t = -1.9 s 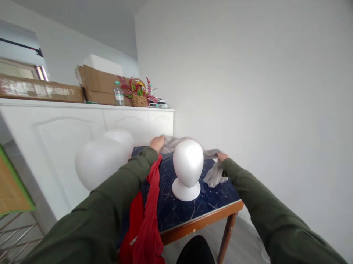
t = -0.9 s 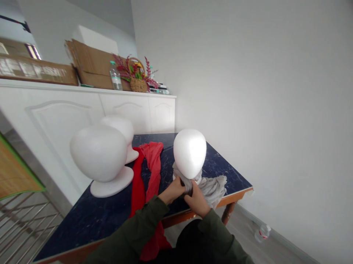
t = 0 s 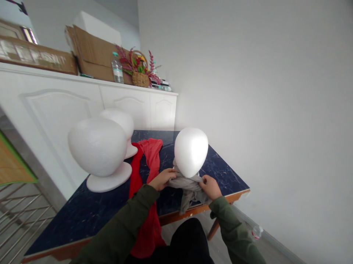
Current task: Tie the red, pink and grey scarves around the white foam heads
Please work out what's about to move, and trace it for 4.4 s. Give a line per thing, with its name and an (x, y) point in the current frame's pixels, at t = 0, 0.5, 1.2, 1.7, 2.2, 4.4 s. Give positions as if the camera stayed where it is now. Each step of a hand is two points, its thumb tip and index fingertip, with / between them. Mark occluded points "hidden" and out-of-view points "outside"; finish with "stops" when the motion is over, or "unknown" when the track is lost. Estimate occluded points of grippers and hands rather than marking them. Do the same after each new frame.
white foam head: (191, 155) (194, 150) (204, 130) (205, 132) stops
grey scarf: (190, 188) (186, 183) (202, 151) stops
pink scarf: (153, 166) (153, 166) (153, 166) (153, 166) (146, 186) outside
left hand: (176, 177)/(179, 173) (185, 170)/(189, 160) (199, 144)/(200, 140) (178, 172)/(178, 169) (163, 172)/(164, 161) outside/(195, 203)
right hand: (201, 182)/(202, 185) (199, 173)/(196, 166) (208, 144)/(205, 143) (202, 177)/(201, 172) (172, 174)/(162, 182) (230, 257)/(212, 254)

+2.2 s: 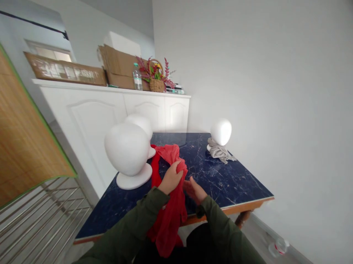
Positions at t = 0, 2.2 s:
pink scarf: (174, 187) outside
left hand: (182, 173)/(183, 162) outside/(218, 207)
right hand: (192, 176)/(182, 182) outside/(243, 260)

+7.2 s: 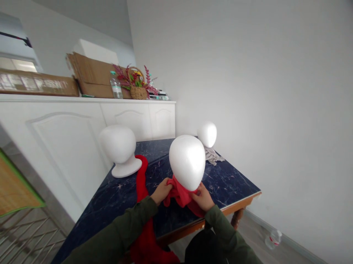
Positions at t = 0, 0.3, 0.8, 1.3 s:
white foam head: (187, 165) (218, 152) (220, 146) (221, 148)
pink scarf: (181, 195) (209, 175) (215, 164) (216, 166)
left hand: (171, 186)/(172, 185) (198, 176)/(198, 171) (208, 164)/(208, 161) (188, 186)/(188, 179)
right hand: (191, 192)/(189, 190) (216, 176)/(215, 175) (222, 164)/(222, 162) (230, 180)/(234, 176)

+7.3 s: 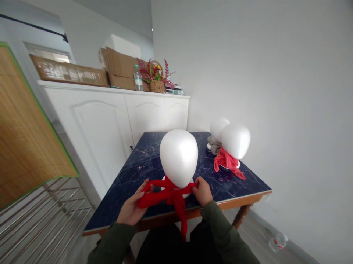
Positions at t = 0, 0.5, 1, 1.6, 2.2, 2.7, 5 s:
white foam head: (179, 161) (197, 160) (252, 161) (253, 162) (253, 162) (253, 162) (242, 161)
red scarf: (174, 194) (192, 194) (244, 191) (243, 194) stops
left hand: (148, 193)/(149, 180) (186, 197)/(185, 178) (239, 192)/(236, 174) (215, 199)/(216, 184) (184, 199)/(191, 188) (185, 199)/(191, 189) (244, 207)/(239, 183)
right hand: (196, 187)/(195, 185) (207, 187)/(202, 180) (256, 184)/(250, 181) (251, 201)/(261, 192) (186, 192)/(182, 184) (187, 192)/(183, 184) (256, 186)/(248, 182)

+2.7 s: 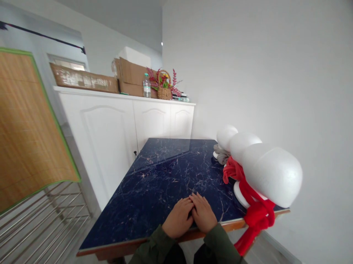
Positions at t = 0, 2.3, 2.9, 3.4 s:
white foam head: (269, 177) (255, 174) (204, 152) (188, 154)
red scarf: (258, 213) (256, 211) (197, 180) (185, 181)
left hand: (192, 216)/(199, 204) (261, 230)/(253, 199) (201, 187)/(196, 172) (180, 183)/(183, 181)
right hand: (194, 208)/(189, 197) (273, 204)/(262, 198) (206, 180)/(204, 172) (188, 175)/(188, 178)

